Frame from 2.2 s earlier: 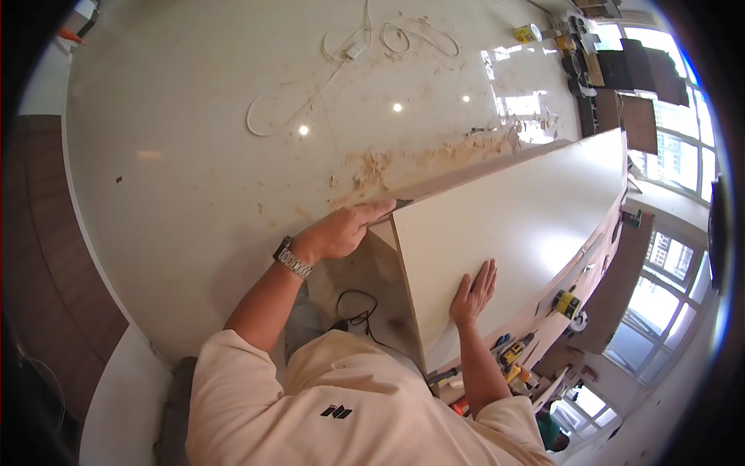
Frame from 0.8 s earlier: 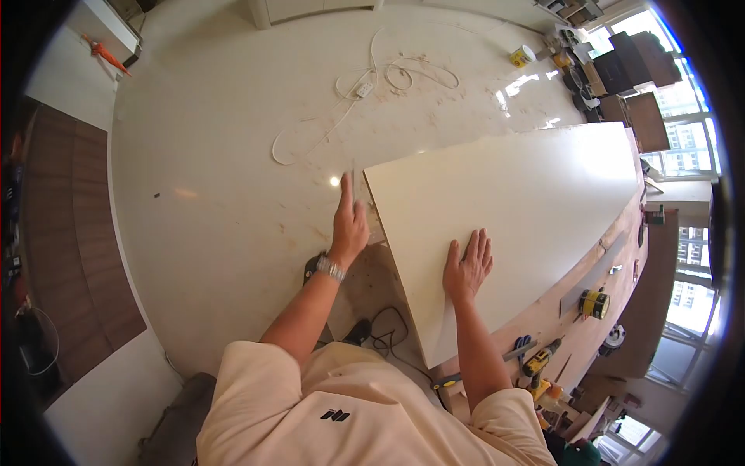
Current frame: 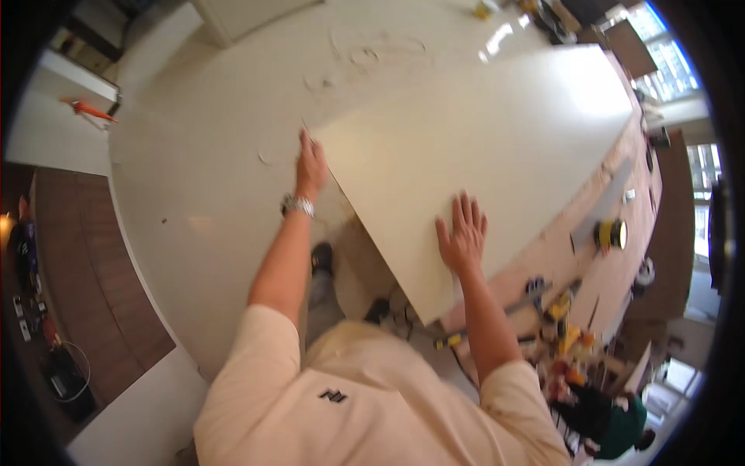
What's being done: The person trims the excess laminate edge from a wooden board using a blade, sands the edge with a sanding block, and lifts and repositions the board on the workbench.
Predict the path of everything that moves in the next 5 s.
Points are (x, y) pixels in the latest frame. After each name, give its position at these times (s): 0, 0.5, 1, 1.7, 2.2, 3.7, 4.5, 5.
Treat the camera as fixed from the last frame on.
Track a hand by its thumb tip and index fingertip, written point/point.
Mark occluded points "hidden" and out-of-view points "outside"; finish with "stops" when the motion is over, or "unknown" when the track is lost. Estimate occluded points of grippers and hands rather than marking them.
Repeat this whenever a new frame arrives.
flat dark sanding block: (306, 133) (378, 262) (393, 329) (409, 299) (390, 276) (402, 253) (346, 181) (411, 323)
left hand: (318, 139)/(301, 128) (406, 291)/(386, 269) (397, 350)/(392, 327) (430, 323)/(410, 305) (424, 315)/(404, 297) (411, 310)/(393, 291) (346, 239)/(333, 218) (406, 355)/(400, 339)
right hand: (442, 219)/(460, 196) (444, 224)/(463, 200) (445, 224)/(464, 199) (444, 249)/(462, 222) unknown

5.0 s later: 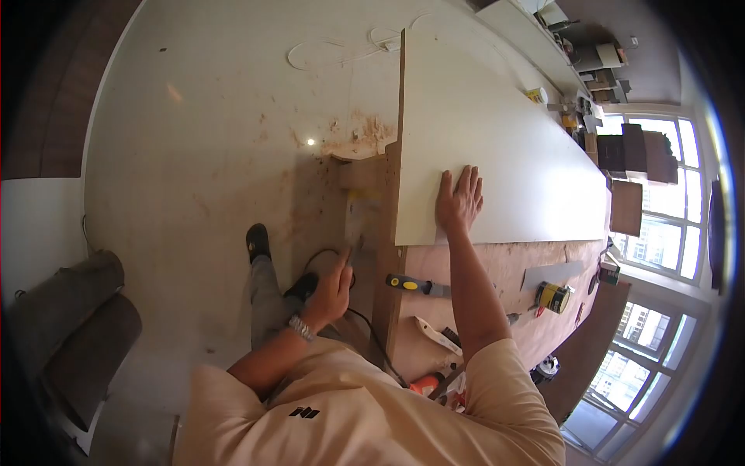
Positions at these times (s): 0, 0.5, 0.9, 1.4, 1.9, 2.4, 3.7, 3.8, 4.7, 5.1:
flat dark sanding block: (350, 263) (396, 212) (400, 125) (400, 64) (402, 57) (464, 127) stops
left hand: (353, 276)/(352, 256) (404, 235)/(392, 201) (416, 133)/(397, 107) (417, 60)/(403, 45) (413, 58)/(404, 46) (433, 101)/(419, 65) (398, 63)/(400, 75) (399, 64)/(399, 76) (407, 61)/(402, 59) (407, 59)/(400, 57)

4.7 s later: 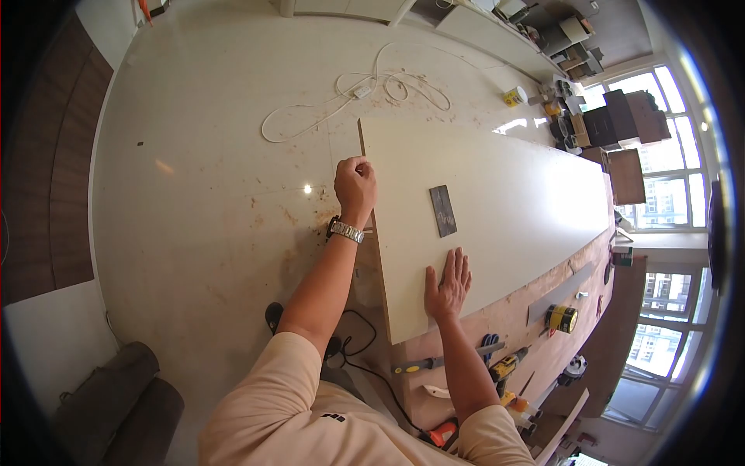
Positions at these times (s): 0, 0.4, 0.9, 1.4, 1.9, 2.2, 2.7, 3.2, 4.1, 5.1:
flat dark sanding block: (442, 211) (442, 211) (442, 211) (442, 211) (442, 211) (442, 211) (442, 211) (444, 222) (423, 222) (387, 309)
left hand: (368, 164)/(364, 161) (368, 158)/(361, 155) (381, 229)/(370, 204) (386, 279)/(377, 252) (389, 325)/(382, 300) (390, 352)/(388, 326) (427, 275)/(424, 269) (439, 207)/(442, 190) (422, 237)/(419, 223) (397, 319)/(383, 293)

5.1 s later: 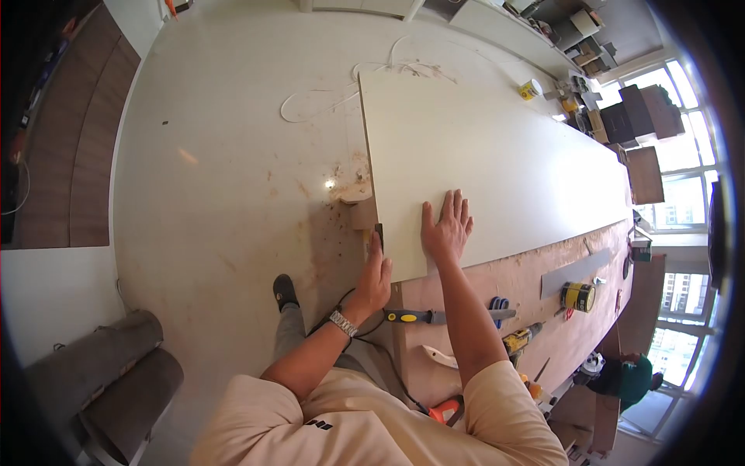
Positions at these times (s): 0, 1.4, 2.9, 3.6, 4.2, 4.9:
long cream laminated board: (512, 172) (512, 172) (512, 172) (512, 172) (512, 172) (541, 182)
flat dark sanding block: (380, 239) (373, 219) (431, 263) (466, 310) stops
left hand: (390, 249)/(375, 221) (386, 238)/(374, 215) (442, 281)/(445, 273) (236, 120)/(240, 127) (350, 72)/(354, 68) (374, 75)/(364, 81)

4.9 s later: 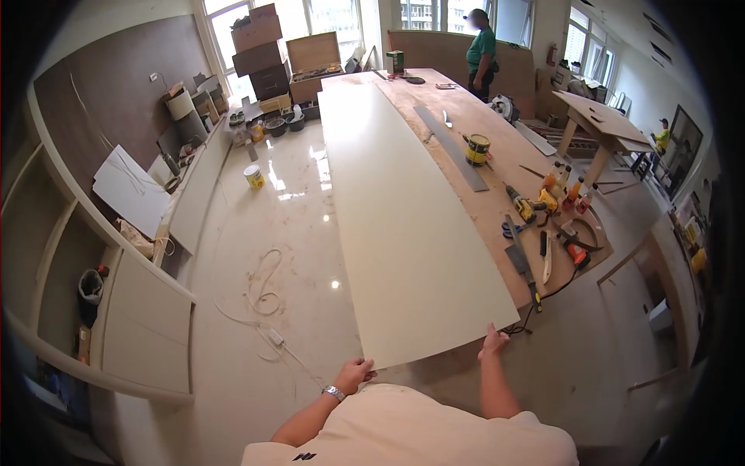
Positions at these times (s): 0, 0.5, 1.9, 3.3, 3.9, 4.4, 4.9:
long cream laminated board: (393, 192) (378, 196) (377, 201) (396, 210) (440, 220) stops
left hand: (371, 359)/(373, 365) (332, 360)/(331, 369) (336, 368)/(339, 370) (230, 364)/(230, 364) (239, 302)/(238, 303) (255, 269)/(255, 271) (221, 250)/(220, 253)
right hand: (489, 323)/(494, 330) (467, 333)/(460, 333) (474, 340)/(465, 339) (353, 332)/(359, 338) (354, 335)/(344, 340) (331, 302)/(338, 307) (317, 248)/(321, 253)

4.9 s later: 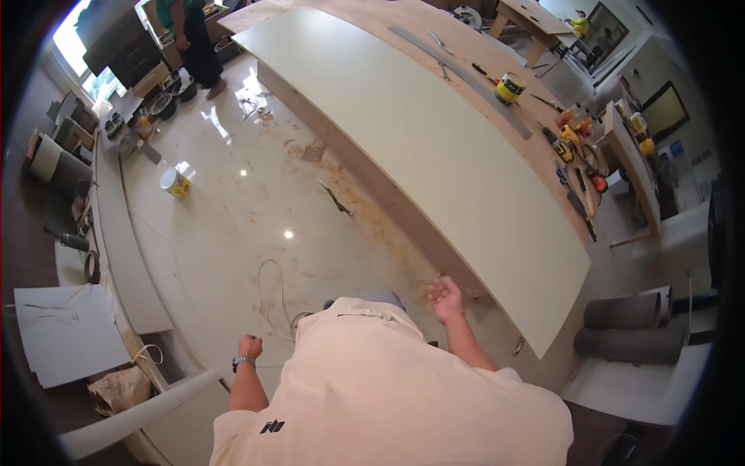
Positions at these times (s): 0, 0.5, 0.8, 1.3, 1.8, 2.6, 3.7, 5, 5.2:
left hand: (260, 339)/(259, 342) (235, 267)/(234, 269) (230, 241)/(228, 246) (227, 178)/(227, 182) (179, 172)/(179, 177) (215, 80)/(217, 85) (239, 44)/(245, 50) (274, 84)/(276, 85) (284, 112)/(284, 116)
right hand: (448, 280)/(442, 278) (391, 182)/(399, 190) (391, 178)/(389, 188) (396, 168)/(378, 180) (298, 117)/(311, 126) (292, 90)/(298, 99) (264, 93)/(250, 109) (261, 198)/(263, 202) (278, 199)/(280, 202)

